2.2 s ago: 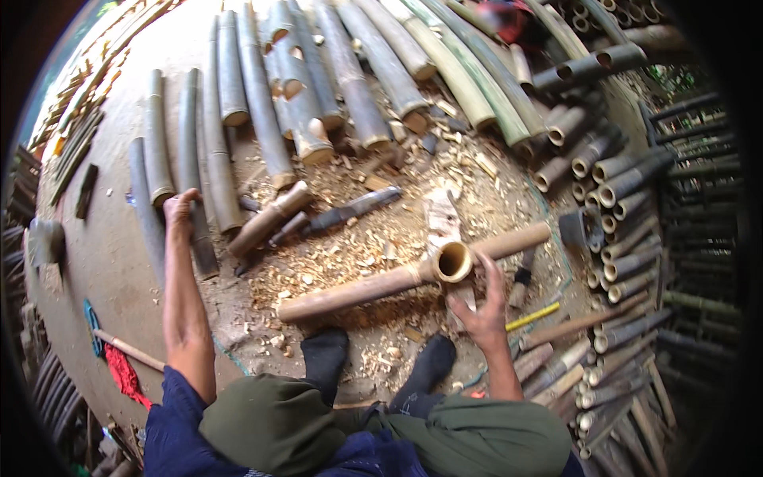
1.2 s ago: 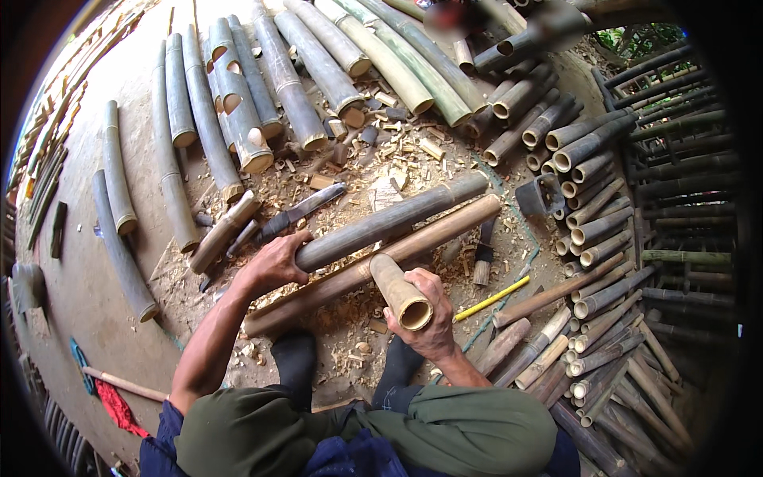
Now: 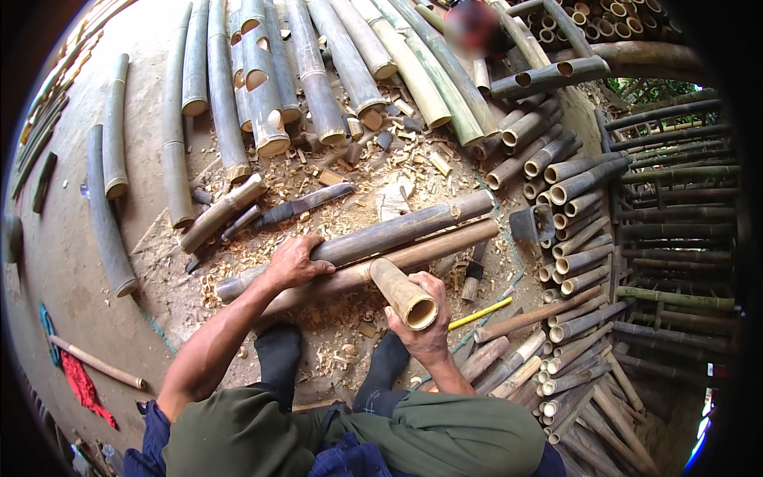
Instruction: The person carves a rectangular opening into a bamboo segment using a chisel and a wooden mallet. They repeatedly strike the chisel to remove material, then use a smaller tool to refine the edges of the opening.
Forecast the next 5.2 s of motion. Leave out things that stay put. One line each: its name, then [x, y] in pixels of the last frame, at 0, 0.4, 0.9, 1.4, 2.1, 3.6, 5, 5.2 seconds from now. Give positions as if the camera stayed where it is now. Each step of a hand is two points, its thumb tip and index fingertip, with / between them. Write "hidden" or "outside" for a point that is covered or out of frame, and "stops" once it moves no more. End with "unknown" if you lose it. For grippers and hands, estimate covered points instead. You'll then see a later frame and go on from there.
dark gray bamboo segment: [364, 243] [357, 244] [330, 239] [326, 256] [311, 262] [464, 243] [378, 234] [375, 234]
curved knife with wooden handle: [475, 270] [475, 270] [475, 270] [475, 270] hidden [475, 254] [404, 277] [403, 277]
left hand: [333, 269]/[322, 247] [343, 266]/[327, 234] [358, 252]/[338, 211] [348, 271]/[343, 238] [356, 270]/[355, 231] [307, 268]/[312, 233] [333, 288]/[335, 239] [334, 291]/[335, 239]
right hand: [389, 311]/[416, 277] [390, 310]/[416, 277] [396, 309]/[419, 278] [396, 311]/[420, 278] [412, 302]/[430, 273] [460, 262]/[476, 261] [409, 293]/[408, 282] [408, 291]/[407, 280]

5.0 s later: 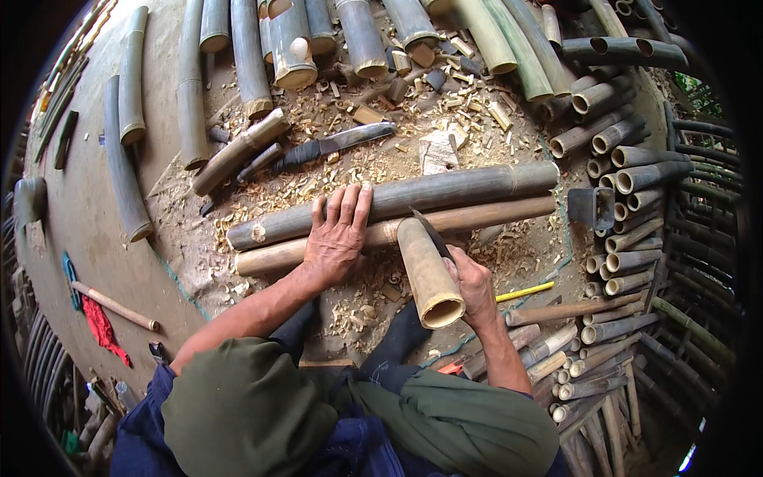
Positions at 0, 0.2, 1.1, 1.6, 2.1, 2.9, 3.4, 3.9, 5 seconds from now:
T-shaped tan bamboo assembly: [405, 230] [405, 230] [405, 230] [405, 230] [447, 265] [549, 317] [546, 317] [568, 316] [340, 93]
dark gray bamboo segment: [399, 198] [397, 198] [396, 215] [431, 219] [532, 277] [532, 277] [532, 277] [463, 218] [422, 219]
curved knife with wooden handle: [440, 243] [439, 243] [481, 242] [510, 272] stops
notched wooden support block: [439, 161] [439, 161] [439, 161] [439, 161] [439, 161] [448, 220] [437, 205] [421, 189] [421, 189]
left hand: [359, 242]/[366, 187] [360, 245]/[365, 187] [361, 247]/[364, 184] [369, 243]/[361, 177] [408, 138]/[430, 110] [422, 180]/[447, 159] [389, 188]/[397, 135] [430, 249]/[418, 230] [343, 235]/[344, 213]
right hand: [444, 261]/[445, 248] [443, 259]/[444, 246] [479, 262]/[475, 255] [450, 273]/[491, 247] [463, 305]/[502, 280] [550, 365]/[584, 340] [543, 374]/[578, 344] [560, 389]/[599, 355] [455, 155]/[480, 115]

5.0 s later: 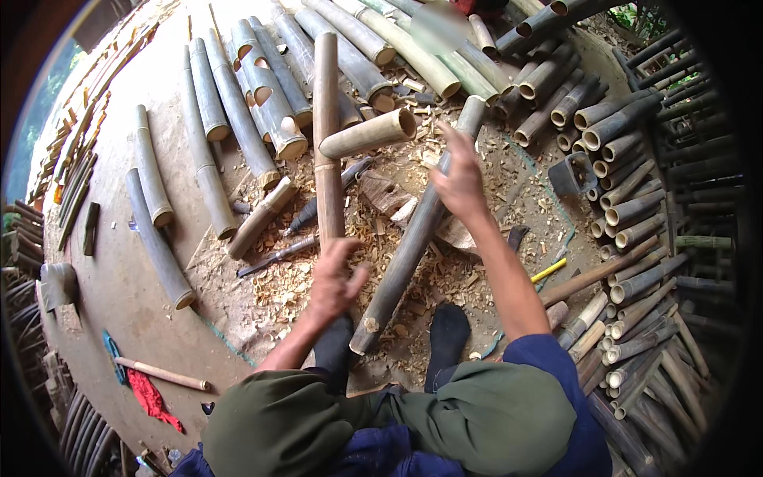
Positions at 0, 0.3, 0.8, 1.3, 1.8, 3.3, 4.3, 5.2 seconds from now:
T-shaped tan bamboo assembly: [328, 149] [324, 155] [324, 155] [324, 155] [324, 155] [318, 155] [333, 197] [251, 215]
dark gray bamboo segment: [420, 229] [426, 216] [441, 221] [438, 217] [435, 209] stops
long knife with black handle: [312, 209] [312, 209] [312, 209] [312, 209] [312, 209] [524, 263] [482, 233] [554, 234]
notched wooden support block: [415, 212] [422, 204] [444, 202] stops
left hand: [360, 260]/[355, 241] [423, 268]/[414, 251] [438, 276]/[430, 261] [440, 269]/[428, 256] [407, 250]/[390, 232] [335, 205]/[328, 204] [341, 247]/[332, 241] [278, 259]/[269, 254]
right hand: [429, 170]/[437, 131] [461, 239]/[469, 201] [463, 287]/[473, 262] [498, 307]/[498, 293] [443, 264]/[444, 251] [509, 272]/[507, 265] [483, 248]/[484, 249] [557, 250]/[559, 255]

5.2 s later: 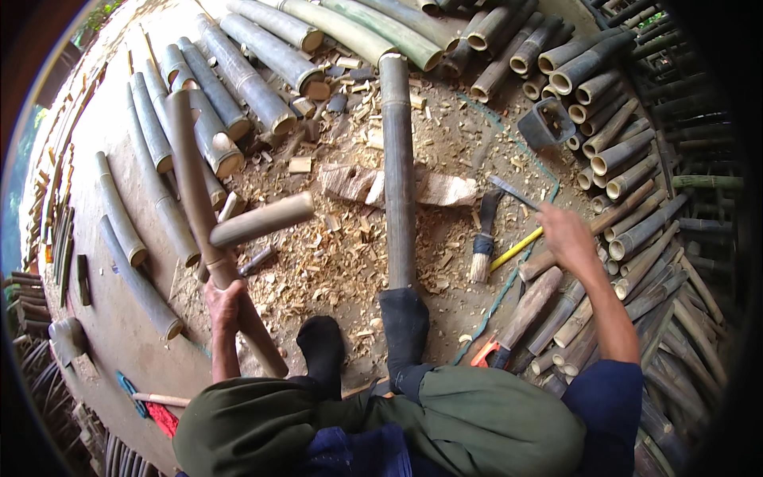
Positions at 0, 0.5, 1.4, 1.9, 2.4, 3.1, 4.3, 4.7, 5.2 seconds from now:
T-shaped tan bamboo assembly: [212, 241] [180, 293] stops
dark gray bamboo segment: [401, 191] [401, 191] [401, 191] [380, 210] [395, 215] [401, 199] stops
long knife with black handle: [527, 202] [437, 251] [283, 154] [354, 198] [383, 202] [283, 113] [370, 182] stops
wooden club mallet: [532, 305] [532, 305] [527, 280] [518, 275] [530, 278] [531, 278] [489, 184] [481, 129] [413, 155]
left hand: [241, 281]/[234, 277] [301, 287]/[264, 249] [304, 201]/[301, 191] [383, 257]/[365, 253] [394, 266]/[379, 260] [277, 169]/[261, 166] [349, 183]/[322, 186] [348, 187]/[326, 187] [350, 189]/[329, 190]
right hand: [534, 217]/[538, 222] [433, 266]/[430, 239] [500, 297]/[506, 309] [500, 297]/[510, 309] [503, 298]/[515, 306] [504, 297]/[524, 300] [480, 253]/[484, 208] [451, 197]/[463, 163] [439, 195]/[456, 152]

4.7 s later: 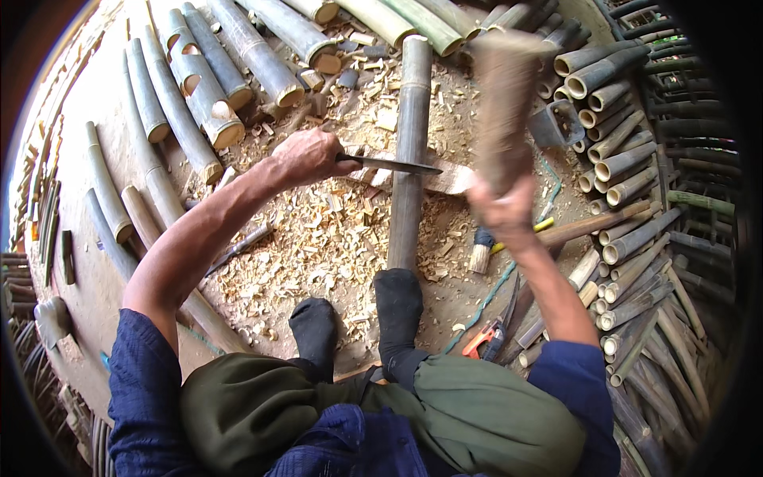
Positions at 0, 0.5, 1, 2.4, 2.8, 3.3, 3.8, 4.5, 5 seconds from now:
long knife with black handle: [372, 162] [373, 164] [377, 167] [369, 217] [361, 218] [360, 220] [365, 216] [363, 212] [366, 209]
wooden club mallet: [504, 125] [431, 142] [430, 153] [527, 160] [505, 170] [461, 183] [430, 297] [422, 235] [432, 308]
left hand: [356, 168]/[332, 165] [357, 169]/[334, 169] [366, 170]/[343, 166] [338, 218]/[327, 206] [334, 222]/[322, 212] [330, 216]/[320, 213] [325, 209]/[320, 212] [328, 208]/[323, 209] [330, 203]/[323, 206]
right hand: [466, 189]/[481, 156] [454, 186]/[473, 144] [470, 177]/[481, 138] [520, 202]/[517, 195] [503, 216]/[504, 201] [472, 244]/[482, 198] [465, 233]/[458, 227] [473, 231]/[464, 222] [460, 242]/[453, 237]

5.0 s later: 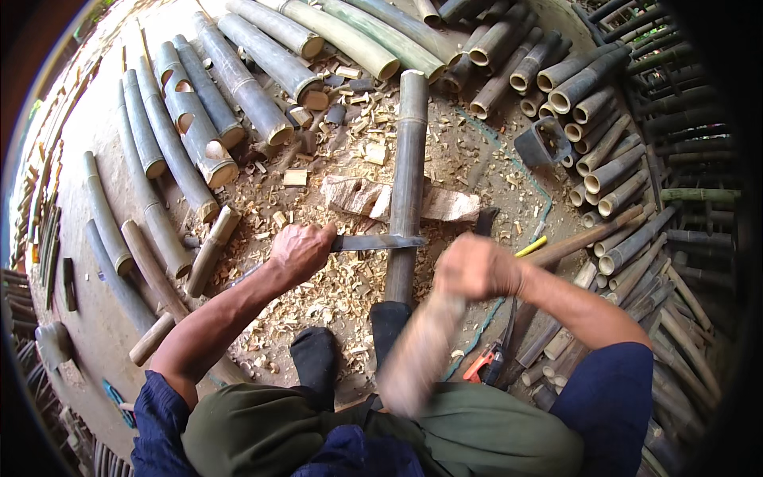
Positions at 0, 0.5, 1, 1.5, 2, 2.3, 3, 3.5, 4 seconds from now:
long knife with black handle: [358, 242] [356, 239] [369, 200] [369, 200] [366, 201] [372, 202] [365, 208] [360, 240] [357, 240]
wooden club mallet: [427, 336] [409, 277] [489, 184] [481, 180] [450, 148] [427, 191] [462, 124] [472, 178] [409, 274]
left hand: [322, 239]/[316, 241] [333, 237]/[323, 229] [353, 215]/[333, 216] [353, 205]/[329, 203] [350, 207]/[326, 205] [357, 210]/[329, 206] [346, 217]/[325, 214] [335, 251]/[327, 235] [327, 240]/[322, 239]
right hand: [451, 270]/[443, 266] [460, 262]/[450, 249] [483, 256]/[492, 214] [483, 237]/[483, 214] [467, 209]/[482, 168] [452, 236]/[460, 198] [466, 192]/[460, 167] [468, 220]/[470, 202] [458, 253]/[458, 230]

